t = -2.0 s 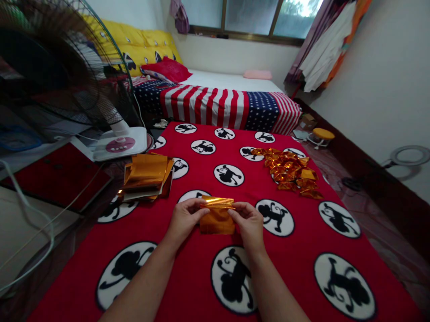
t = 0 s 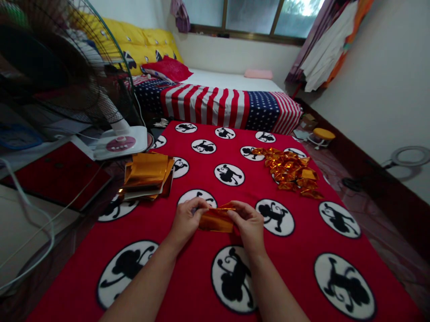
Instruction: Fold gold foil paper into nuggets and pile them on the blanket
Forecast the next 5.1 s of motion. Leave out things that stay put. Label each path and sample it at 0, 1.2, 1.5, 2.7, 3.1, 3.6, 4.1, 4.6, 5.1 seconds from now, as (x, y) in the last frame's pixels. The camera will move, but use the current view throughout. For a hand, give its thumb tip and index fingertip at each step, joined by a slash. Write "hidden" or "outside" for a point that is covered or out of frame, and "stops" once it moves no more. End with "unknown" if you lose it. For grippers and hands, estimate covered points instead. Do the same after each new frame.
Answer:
gold foil paper sheet: (217, 220) (217, 218) (217, 219) (218, 222) (219, 224) (217, 225) (217, 233) (216, 230) (214, 227)
left hand: (204, 209)/(209, 210) (206, 208)/(209, 210) (206, 208)/(209, 210) (216, 214)/(217, 215) (215, 214)/(216, 219) (217, 217)/(218, 221) (213, 214)/(212, 217) (210, 210)/(209, 213) (208, 209)/(205, 214)
right hand: (229, 210)/(231, 204) (229, 211)/(232, 210) (230, 211)/(231, 212) (228, 213)/(229, 215) (225, 216)/(226, 215) (224, 219)/(225, 225) (228, 218)/(228, 224) (227, 214)/(227, 218) (227, 212)/(225, 213)

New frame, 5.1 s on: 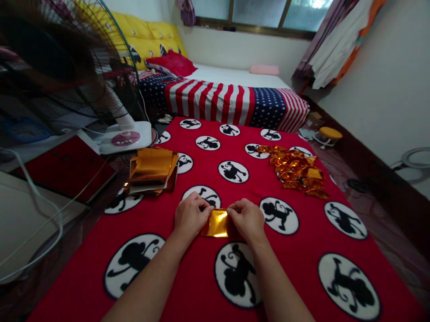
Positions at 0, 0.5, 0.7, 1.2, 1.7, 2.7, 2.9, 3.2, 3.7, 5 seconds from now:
right hand: (231, 209)/(229, 210) (231, 208)/(231, 211) (233, 209)/(231, 211) (234, 209)/(233, 212) (235, 210)/(234, 212) (222, 209)/(229, 212) (223, 211)/(229, 213) (230, 213)/(230, 212) (234, 214)/(230, 212) (235, 212)/(233, 208)

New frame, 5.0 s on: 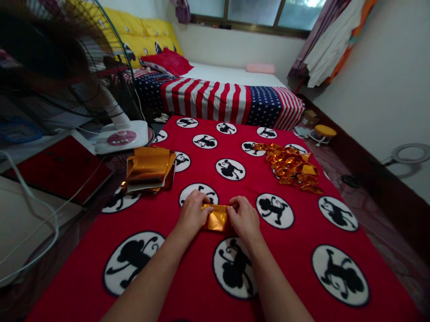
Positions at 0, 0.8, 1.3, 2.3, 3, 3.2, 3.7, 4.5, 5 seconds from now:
gold foil paper sheet: (216, 217) (215, 219) (220, 201) (219, 200) (221, 200) (222, 199) (221, 199) (220, 199) (219, 203)
left hand: (210, 207)/(209, 204) (211, 209)/(205, 208) (215, 189)/(210, 191) (214, 190)/(218, 191) (218, 192)/(216, 191) (213, 192)/(216, 191) (218, 192)/(215, 191) (213, 191)/(214, 192) (212, 192)/(211, 187)
right hand: (233, 208)/(230, 205) (229, 207)/(231, 201) (233, 189)/(231, 191) (223, 190)/(229, 191) (229, 192)/(230, 190) (235, 193)/(232, 190) (227, 190)/(231, 190) (231, 192)/(232, 190) (231, 195)/(232, 194)

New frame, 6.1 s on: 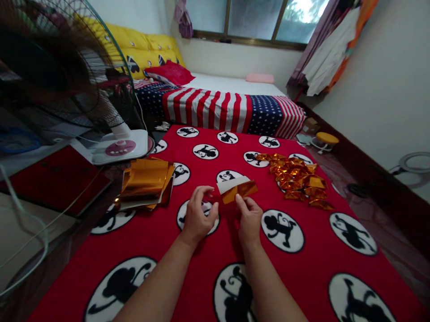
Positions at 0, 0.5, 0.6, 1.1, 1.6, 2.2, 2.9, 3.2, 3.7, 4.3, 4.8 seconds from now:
gold foil paper sheet: (236, 190) (224, 192) (225, 193) (226, 193) (217, 193) (225, 191) (213, 194) (233, 192) (223, 189) (224, 191) (218, 212)
left hand: (218, 203)/(216, 191) (228, 204)/(224, 204) (228, 204)/(224, 207) (216, 196)/(215, 209) (220, 199)/(216, 198) (211, 194)/(210, 198) (217, 197)/(215, 204) (189, 187)/(193, 202) (215, 196)/(212, 207) (215, 197)/(211, 209) (213, 197)/(211, 200)
right hand: (237, 196)/(237, 207) (229, 199)/(232, 212) (233, 197)/(235, 211) (243, 195)/(241, 200) (231, 198)/(230, 202) (239, 197)/(240, 205) (228, 201)/(229, 209) (244, 198)/(246, 205) (227, 201)/(228, 207) (239, 199)/(240, 212) (238, 199)/(226, 199)

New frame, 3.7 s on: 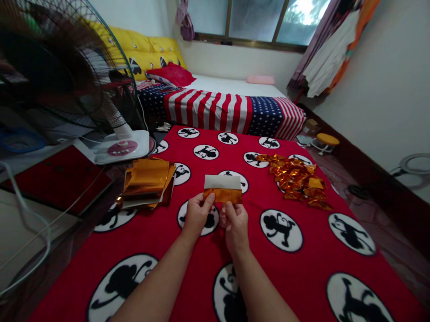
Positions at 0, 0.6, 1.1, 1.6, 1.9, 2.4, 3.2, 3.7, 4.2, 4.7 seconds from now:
gold foil paper sheet: (223, 189) (224, 191) (218, 211) (225, 212) (227, 207) (226, 206) (217, 209) (226, 206) (227, 205) (224, 209)
left hand: (215, 195)/(213, 206) (215, 196)/(211, 208) (213, 196)/(211, 199) (217, 201)/(215, 187) (224, 227)/(224, 193) (217, 214)/(224, 195) (215, 203)/(216, 197) (209, 193)/(205, 183) (208, 204)/(221, 200) (213, 216)/(224, 209)
right hand: (227, 200)/(228, 206) (239, 199)/(240, 211) (238, 198)/(227, 198) (226, 202)/(232, 195) (234, 199)/(239, 194) (236, 199)/(240, 194) (232, 199)/(233, 198) (239, 200)/(243, 203) (239, 199)/(243, 201) (241, 208)/(234, 204)

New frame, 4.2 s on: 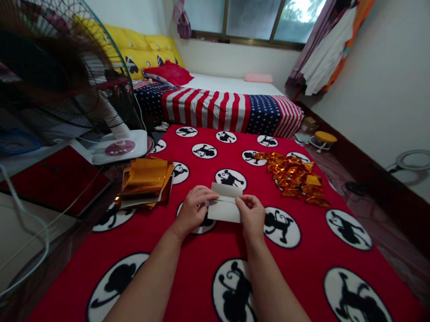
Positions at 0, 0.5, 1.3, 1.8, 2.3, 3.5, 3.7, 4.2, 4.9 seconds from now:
left hand: (206, 203)/(219, 198) (212, 214)/(222, 207) (217, 208)/(218, 213) (214, 208)/(216, 209) (212, 208)/(212, 212) (209, 207)/(208, 211) (209, 207)/(209, 211) (206, 204)/(209, 208) (206, 205)/(207, 210)
right hand: (237, 197)/(241, 199) (239, 206)/(233, 202) (233, 209)/(232, 213) (232, 212)/(236, 212) (234, 208)/(236, 210) (234, 205)/(236, 210) (236, 205)/(236, 209) (238, 207)/(237, 211) (240, 207)/(239, 212)

